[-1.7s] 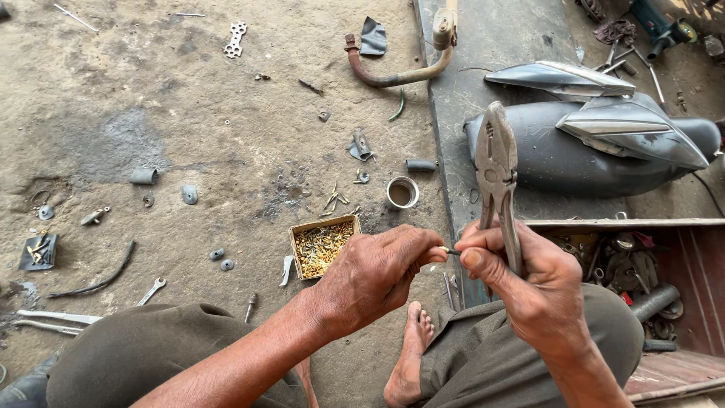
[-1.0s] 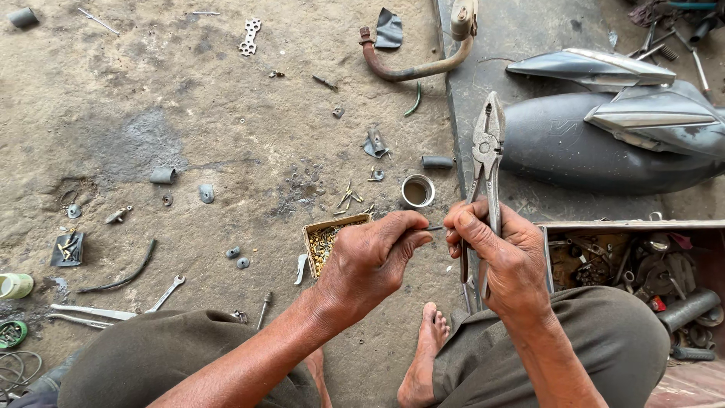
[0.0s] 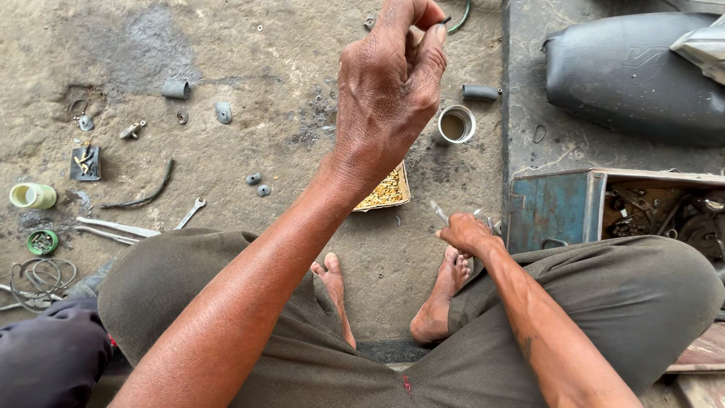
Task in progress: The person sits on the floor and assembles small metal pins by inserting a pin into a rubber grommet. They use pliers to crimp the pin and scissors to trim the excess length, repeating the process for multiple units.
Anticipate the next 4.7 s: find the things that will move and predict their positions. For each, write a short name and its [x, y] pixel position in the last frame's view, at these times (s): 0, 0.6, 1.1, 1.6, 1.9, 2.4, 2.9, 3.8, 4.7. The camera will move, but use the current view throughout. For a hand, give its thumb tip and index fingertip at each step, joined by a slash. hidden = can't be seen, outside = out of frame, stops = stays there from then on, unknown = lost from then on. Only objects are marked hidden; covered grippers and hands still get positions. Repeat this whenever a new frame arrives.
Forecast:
steel combination pliers: [451, 224] [429, 223] stops
short black wire pieces with brass pins: [442, 23] [438, 37] [451, 108] [447, 107] [415, 74] hidden hidden hidden hidden
left hand: [437, 31]/[433, 23] [439, 37]/[436, 41] [437, 96]/[436, 103] [434, 138]/[430, 112] [419, 124]/[416, 99] [415, 112]/[392, 82] [444, 81]/[450, 80] unknown
right hand: [437, 233]/[453, 239] [404, 222]/[421, 233] [452, 125]/[438, 130] [441, 126]/[439, 117] [430, 171]/[427, 163] [417, 149]/[415, 149] [393, 154]/[393, 155] [448, 185]/[453, 179] [456, 164]/[457, 155]

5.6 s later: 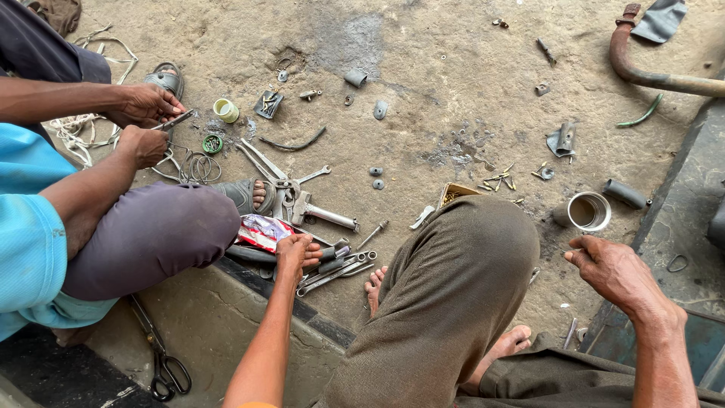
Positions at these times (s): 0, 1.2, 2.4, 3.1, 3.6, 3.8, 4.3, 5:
cardboard box of brass pins: [458, 195] [458, 195] [458, 195] [458, 195] [458, 195] [458, 195] [461, 217] [441, 197]
left hand: [313, 227]/[315, 230] [324, 199]/[327, 202] [332, 254]/[330, 254] [309, 214]/[314, 215] [316, 195]/[318, 189] [308, 142]/[319, 133] [607, 101]/[589, 91] [567, 101]/[596, 87]
right hand: [569, 255]/[573, 246] [569, 256]/[571, 250] [582, 263]/[586, 255] [559, 256]/[566, 252] [563, 230]/[566, 227] [532, 238]/[531, 237] [481, 239]/[485, 243] [479, 213]/[476, 210]

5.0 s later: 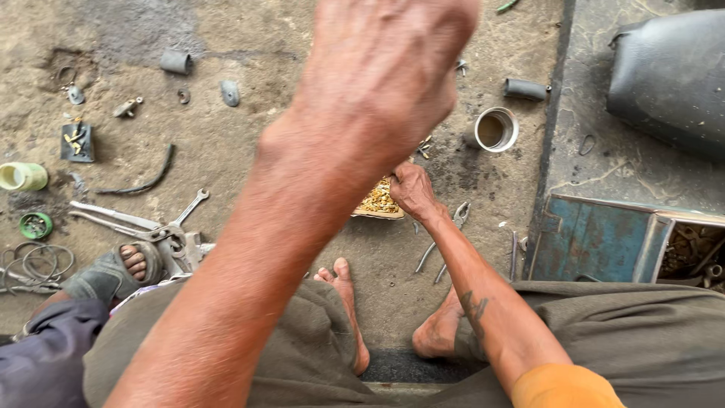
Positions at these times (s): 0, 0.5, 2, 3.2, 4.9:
left hand: [423, 48]/[451, 19] [468, 41]/[496, 21] [485, 48]/[488, 41] [517, 59]/[512, 45] [394, 67]/[425, 42]
right hand: [390, 171]/[386, 168] [365, 184]/[364, 181] [400, 174]/[397, 173] [341, 191]/[340, 192] [356, 178]/[364, 179]

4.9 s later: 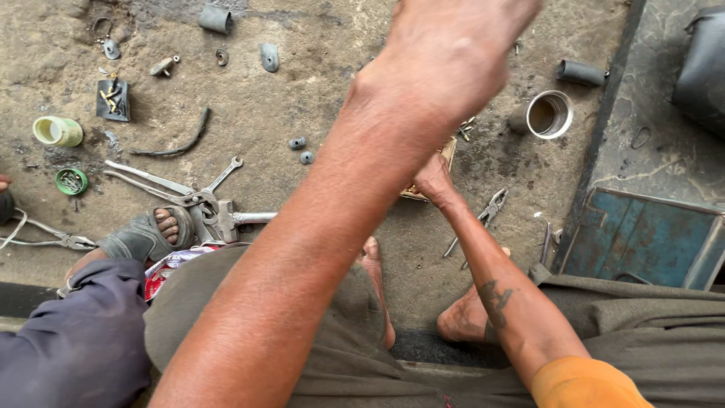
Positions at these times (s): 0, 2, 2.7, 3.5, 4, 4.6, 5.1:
large black-handled scissors: hidden outside outside outside [223, 351] [458, 195] [427, 183]
left hand: [478, 36]/[519, 8] [348, 199]/[369, 160] [262, 290]/[267, 289] [149, 403]/outside [238, 305]/[233, 305] [376, 154]/[387, 145] [391, 169]/[399, 163]
right hand: [398, 156]/[405, 157] [406, 236]/[407, 228] [467, 272]/[468, 258] [506, 241]/[511, 215] [459, 249]/[463, 217] [479, 187]/[461, 179] [416, 213]/[423, 176]

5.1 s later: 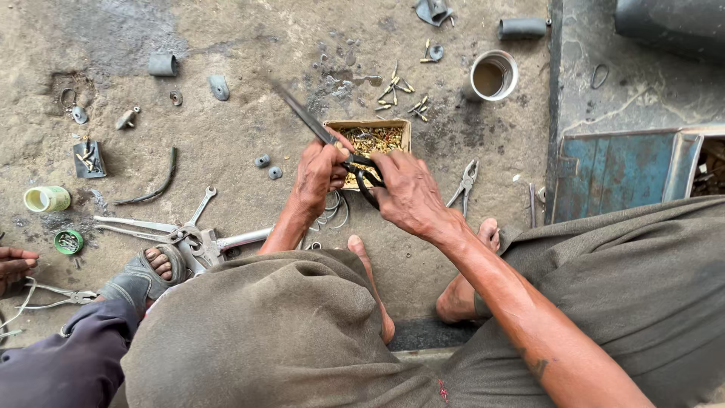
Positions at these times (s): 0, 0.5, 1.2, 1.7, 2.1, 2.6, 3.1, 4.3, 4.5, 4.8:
large black-handled scissors: [338, 150] [333, 170] [545, 174] [470, 290] [488, 376] [467, 356] [414, 333] [427, 353] [460, 349] [495, 344]
short black wire pieces with brass pins: hidden hidden hidden hidden [379, 165] [377, 181] [341, 185] [329, 192] [339, 164] [333, 130]
left hand: [340, 155]/[347, 148] [349, 152]/[363, 154] [288, 238]/[275, 231] [309, 178]/[297, 175] [377, 172]/[376, 189] [375, 206]/[369, 212] [339, 199]/[335, 200] [325, 193]/[323, 193] [335, 170]/[340, 175] [328, 108]/[342, 109]
right hand: [374, 192]/[372, 155] [423, 174]/[394, 183] [547, 204]/[515, 191] [492, 302]/[430, 272] [478, 356]/[413, 314] [449, 357]/[412, 305] [416, 337]/[401, 301] [410, 331]/[392, 296] [426, 332]/[405, 284] [454, 341]/[427, 280]

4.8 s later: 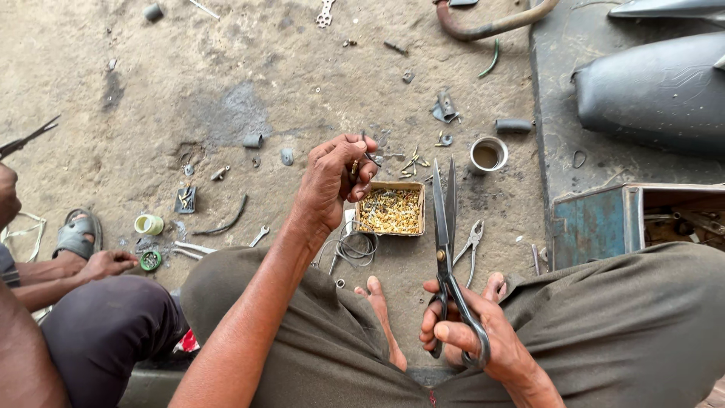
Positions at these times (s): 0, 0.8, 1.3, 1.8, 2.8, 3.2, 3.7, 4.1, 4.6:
large black-handled scissors: [444, 258] [462, 259] [467, 259] [466, 256] [469, 255] [468, 252] [466, 251] [452, 245] [489, 216]
short black wire pieces with brass pins: [362, 159] [446, 158] [450, 173] [451, 175] [463, 179] [457, 176] [438, 191] [425, 201] [410, 212]
left hand: [361, 144]/[369, 148] [438, 158]/[441, 149] [453, 179]/[456, 168] [448, 178]/[450, 167] [456, 184]/[456, 177] [452, 179]/[452, 177] [448, 179]/[453, 179] [431, 180]/[433, 179] [397, 188]/[402, 193]
right hand: [443, 326]/[427, 288] [454, 322]/[443, 280] [456, 322]/[455, 283] [452, 320]/[457, 285] [457, 310]/[461, 287] [461, 299]/[455, 285] [460, 294]/[455, 284] [452, 292]/[442, 276] [475, 250]/[493, 217]

